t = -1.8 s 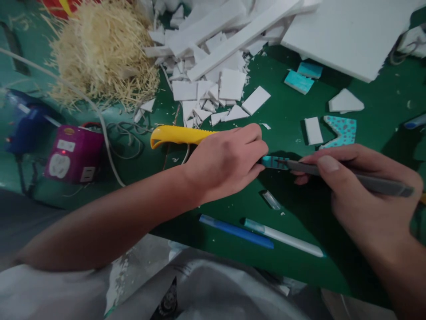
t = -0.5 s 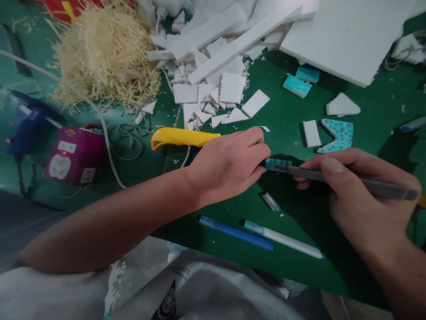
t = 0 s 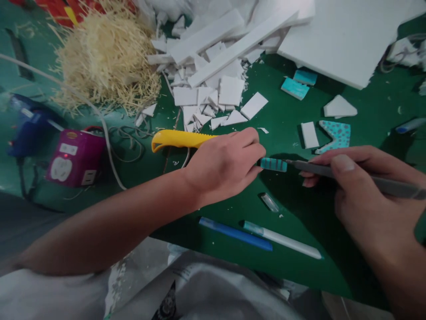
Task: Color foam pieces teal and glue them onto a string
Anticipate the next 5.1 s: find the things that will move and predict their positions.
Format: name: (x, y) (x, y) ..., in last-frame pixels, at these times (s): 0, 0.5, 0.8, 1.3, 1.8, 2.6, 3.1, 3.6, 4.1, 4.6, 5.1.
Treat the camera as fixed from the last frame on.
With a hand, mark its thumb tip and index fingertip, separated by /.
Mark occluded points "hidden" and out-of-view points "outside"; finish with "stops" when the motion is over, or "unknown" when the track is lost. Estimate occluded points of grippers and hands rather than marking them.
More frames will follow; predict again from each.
gray marker: (359, 179) (363, 175) (373, 174) (373, 170) (384, 175) (351, 186) (364, 199) (335, 209) (296, 238) stops
clear gray marker cap: (270, 203) (270, 203) (270, 203) (270, 203) (272, 191) (278, 169) (286, 176) (279, 189) (257, 222) stops
foam rectangle, teal on one side: (310, 135) (310, 135) (310, 135) (310, 135) (310, 135) (310, 135) (310, 135) (310, 135) (310, 135) (310, 135) (309, 146)
left hand: (256, 161)/(255, 161) (256, 160)/(258, 159) (242, 151)/(253, 149) (236, 139)/(235, 139) (275, 193)/(267, 198) (278, 169)/(284, 168) (300, 188)/(293, 178) (291, 201)/(297, 198) (267, 167)/(270, 154) (262, 166)/(260, 160) (263, 166)/(261, 160)
right hand: (323, 156)/(311, 166) (329, 150)/(319, 161) (345, 148)/(335, 156) (358, 148)/(345, 157) (364, 150)/(351, 161) (358, 180)/(329, 173) (386, 206)/(356, 185) outside/(371, 157) (419, 138)/outside (327, 155)/(341, 114) (317, 149)/(307, 121)

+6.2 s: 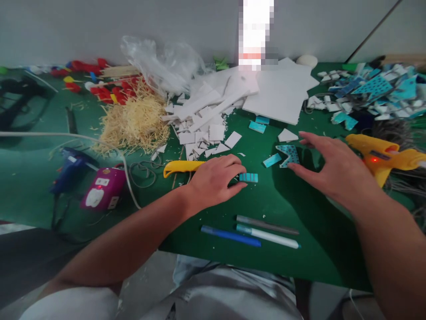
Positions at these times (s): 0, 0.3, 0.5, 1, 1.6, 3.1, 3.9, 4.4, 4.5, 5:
gray marker: (270, 226) (270, 226) (270, 226) (270, 226) (270, 226) (270, 226) (270, 226) (265, 218) (264, 216) (268, 212)
clear gray marker cap: (244, 219) (244, 219) (244, 219) (244, 219) (244, 219) (244, 219) (244, 219) (246, 216) (246, 215) (248, 210)
white triangular foam piece: (287, 136) (287, 136) (287, 136) (290, 133) (278, 123) (241, 198) (241, 198) (239, 196) (239, 195) (243, 195)
dotted teal V-shaped foam: (290, 156) (292, 156) (292, 159) (298, 159) stops
left hand: (243, 180)/(242, 172) (253, 172)/(255, 158) (262, 149)/(267, 141) (279, 135)/(285, 130) (271, 130)/(278, 124) (236, 180)/(239, 172) (229, 214)/(225, 212) (230, 199)/(238, 188) (231, 198)/(237, 186) (239, 210)/(228, 198)
right hand: (289, 161)/(295, 135) (286, 167)/(288, 137) (291, 166)/(290, 136) (294, 166)/(301, 136) (292, 165)/(298, 139) (288, 168)/(291, 147) (270, 218)/(278, 214) (266, 213)/(269, 219) (265, 213)/(269, 217) (267, 208)/(268, 212)

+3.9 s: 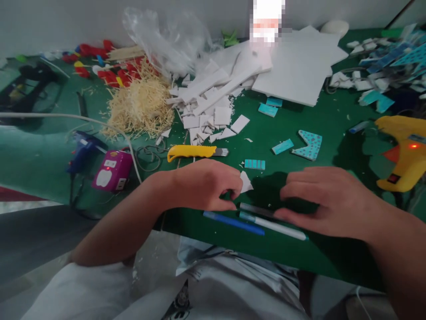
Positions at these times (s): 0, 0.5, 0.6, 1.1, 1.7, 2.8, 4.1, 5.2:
gray marker: (269, 212) (271, 207) (270, 205) (274, 201) (279, 194) (292, 179) (266, 165) (266, 165)
clear gray marker cap: (248, 207) (250, 203) (250, 202) (253, 197) (257, 189) (271, 172) (267, 170) (267, 170)
white marker with teal end: (276, 227) (276, 227) (276, 227) (276, 227) (276, 227) (282, 224) (281, 193) (272, 196)
translucent teal marker cap: (248, 217) (248, 217) (248, 217) (248, 217) (248, 217) hidden (263, 192) (265, 194)
left hand: (231, 200)/(228, 198) (233, 185)/(243, 175) (235, 185)/(241, 173) (243, 197)/(231, 185) (239, 234)/(226, 217) (251, 201)/(250, 205) (264, 198)/(262, 192) (265, 194)/(263, 196)
right hand: (276, 205)/(285, 203) (272, 201)/(275, 208) (271, 202)/(275, 206) (273, 197)/(274, 201) (270, 194)/(278, 193) (287, 177)/(284, 178) (277, 194)/(271, 193) (272, 199)/(263, 185)

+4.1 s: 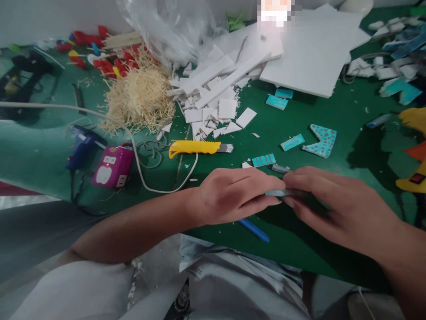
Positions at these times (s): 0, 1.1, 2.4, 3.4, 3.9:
white marker with teal end: (292, 193) (282, 196) (319, 207) (318, 182) (319, 182)
translucent teal marker cap: (274, 193) (277, 195) (246, 213) stops
left hand: (275, 199)/(273, 193) (276, 195)/(274, 196) (252, 180)/(241, 166) (249, 173)/(243, 169) (245, 165)/(236, 159)
right hand: (291, 195)/(282, 194) (284, 200)/(273, 185) (303, 199)/(295, 185) (276, 172)/(275, 172) (279, 172)/(276, 172)

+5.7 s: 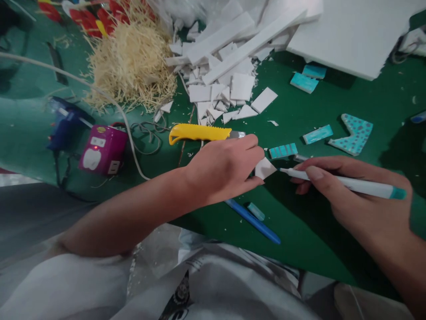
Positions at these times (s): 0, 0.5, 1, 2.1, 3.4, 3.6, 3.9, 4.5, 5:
white marker with teal end: (346, 183) (343, 183) (344, 184) (343, 182) (340, 183) (337, 180) (335, 180) (338, 181) (333, 179)
right hand: (300, 167)/(298, 168) (298, 167)/(297, 169) (297, 169)/(294, 170) (299, 169)/(294, 170) (299, 165)/(291, 173) (298, 165)/(290, 170) stops

